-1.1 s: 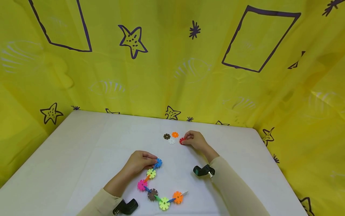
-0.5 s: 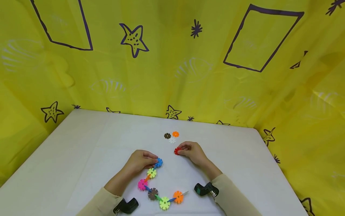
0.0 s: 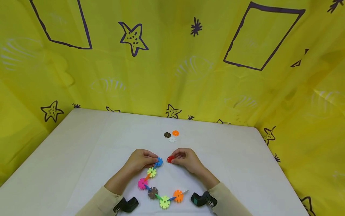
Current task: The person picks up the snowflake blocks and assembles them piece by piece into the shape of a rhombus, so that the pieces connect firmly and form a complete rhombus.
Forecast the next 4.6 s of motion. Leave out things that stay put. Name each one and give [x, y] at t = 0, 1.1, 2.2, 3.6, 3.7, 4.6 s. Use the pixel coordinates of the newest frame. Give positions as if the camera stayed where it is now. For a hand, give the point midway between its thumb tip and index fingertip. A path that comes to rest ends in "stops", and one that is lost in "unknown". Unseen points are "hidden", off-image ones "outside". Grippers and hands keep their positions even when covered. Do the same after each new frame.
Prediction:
right hand: [174, 160] [169, 163] [168, 164] [169, 167] stops

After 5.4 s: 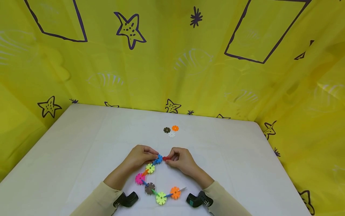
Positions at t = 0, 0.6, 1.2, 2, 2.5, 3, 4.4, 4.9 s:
right hand: [169, 162] [168, 161] [167, 161] [168, 160] [167, 160] [175, 148] [174, 136] [174, 136]

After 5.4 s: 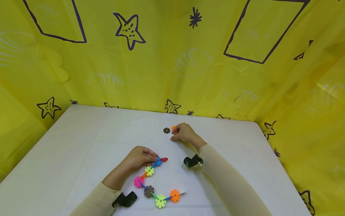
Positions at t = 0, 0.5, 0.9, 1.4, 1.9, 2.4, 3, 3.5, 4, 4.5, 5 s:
white snowflake block: [171, 136] [172, 136] [173, 140] [173, 148] [171, 156] [171, 158] [171, 159] [170, 160] [168, 160] stops
right hand: [174, 138] [175, 137] [176, 140] [175, 147] [174, 154] [174, 157] [174, 158] [172, 159] stops

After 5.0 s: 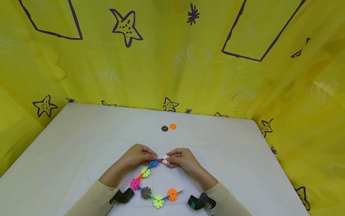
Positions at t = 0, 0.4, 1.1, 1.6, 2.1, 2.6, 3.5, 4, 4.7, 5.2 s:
multicolored snowflake block chain: [146, 193] [145, 194] [145, 196] [147, 198] [150, 198] [168, 191] stops
red snowflake block: [160, 160] [159, 161] [158, 162] [157, 162] [154, 162] [152, 163] stops
white snowflake block: [165, 159] [164, 160] [164, 160] [162, 159] [160, 159] [156, 158] stops
right hand: [168, 158] [168, 159] [168, 159] [179, 176] [181, 181] [176, 159] [179, 133] [176, 125] stops

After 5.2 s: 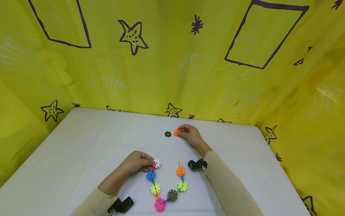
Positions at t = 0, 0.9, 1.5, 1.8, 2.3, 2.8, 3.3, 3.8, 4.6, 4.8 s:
multicolored snowflake block chain: [172, 196] [173, 198] [172, 201] [172, 201] [172, 202] [171, 203] [170, 204] [169, 206] stops
white snowflake block: [157, 163] [159, 164] [162, 165] [162, 165] [162, 166] stops
orange snowflake block: [177, 133] [169, 151] [167, 158] [167, 158] [166, 160] stops
left hand: [158, 163] [160, 164] [162, 165] stops
right hand: [180, 133] [171, 151] [169, 157] [169, 158] stops

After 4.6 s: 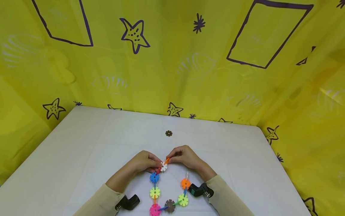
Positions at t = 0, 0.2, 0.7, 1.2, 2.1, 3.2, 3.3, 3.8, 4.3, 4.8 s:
brown snowflake block: [169, 133] [169, 133] [169, 133] [169, 133] [168, 133] [171, 134] [171, 134] [172, 137] [174, 148] [172, 155]
right hand: [170, 160] [170, 160] [171, 159] [174, 141] [172, 133] [174, 133] [174, 134] [175, 136] [176, 147] [175, 153]

